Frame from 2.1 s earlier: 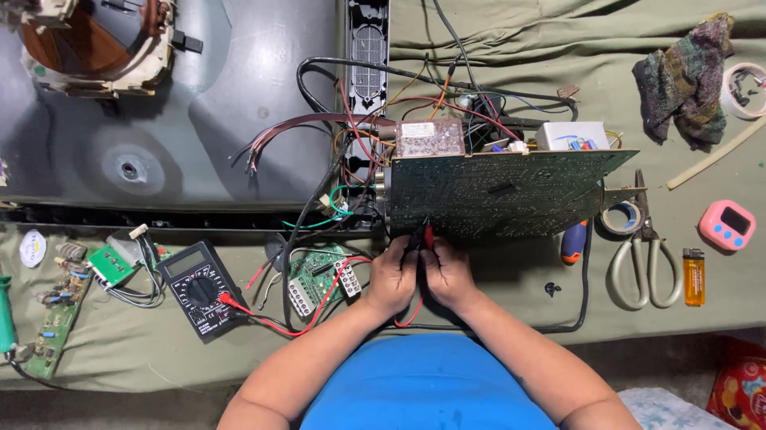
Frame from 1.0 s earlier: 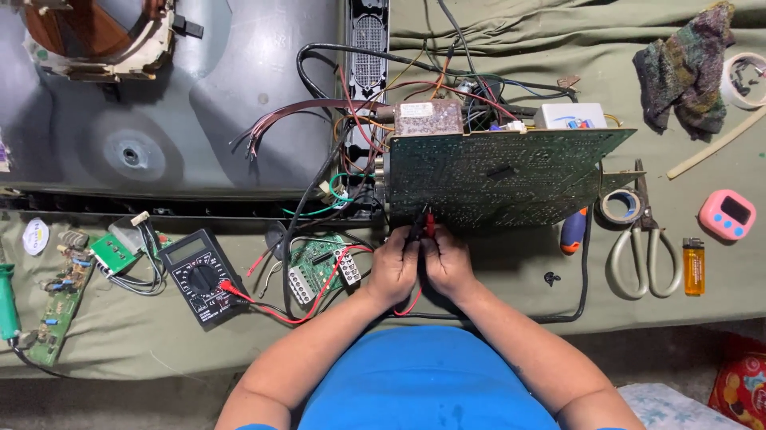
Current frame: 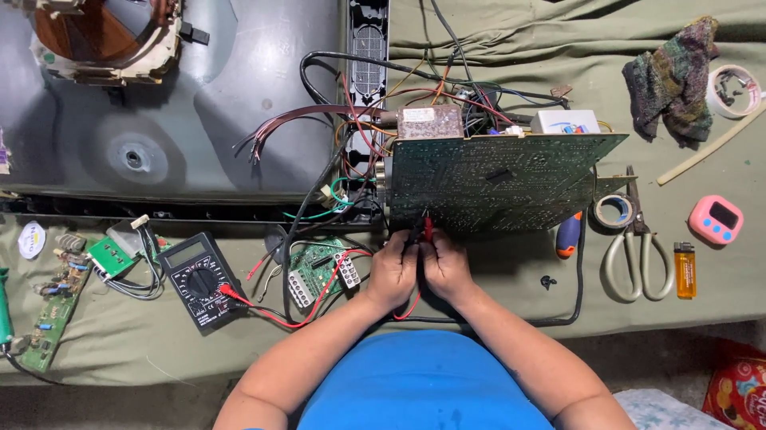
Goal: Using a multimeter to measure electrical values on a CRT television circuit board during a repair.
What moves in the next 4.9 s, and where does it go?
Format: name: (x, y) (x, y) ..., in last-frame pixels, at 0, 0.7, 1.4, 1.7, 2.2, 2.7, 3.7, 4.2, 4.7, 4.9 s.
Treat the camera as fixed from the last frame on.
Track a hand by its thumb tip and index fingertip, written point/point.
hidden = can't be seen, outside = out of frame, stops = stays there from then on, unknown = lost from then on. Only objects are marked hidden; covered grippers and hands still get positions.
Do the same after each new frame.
red multimeter probe: (427, 229) (430, 229) (430, 229) (431, 227) (425, 232) (425, 229) (454, 226) (464, 221) (453, 244) (451, 238)
right hand: (422, 242)/(422, 249) (422, 243)/(423, 251) (425, 242)/(422, 246) (424, 242)/(422, 248) (421, 243)/(418, 247) (423, 241)/(422, 248) (443, 239)/(434, 237) (455, 233)/(444, 230) (443, 256)/(435, 251) (441, 252)/(432, 250)

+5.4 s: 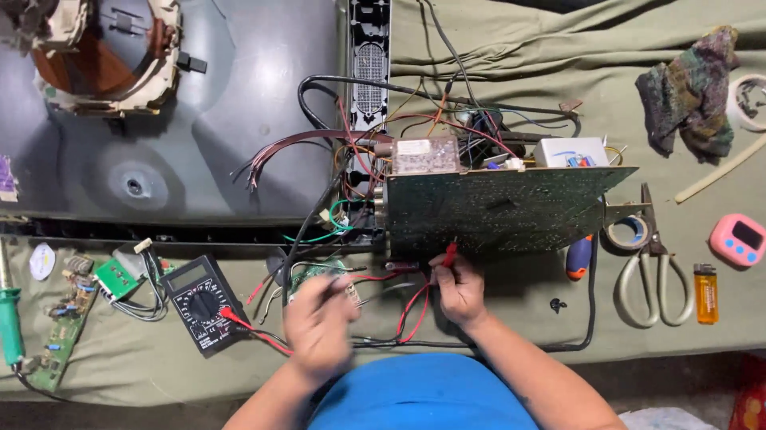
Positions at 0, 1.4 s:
red multimeter probe: (448, 258) (427, 256)
black multimeter probe: (329, 293) (408, 257)
left hand: (337, 306)/(327, 285) (402, 274)/(401, 256)

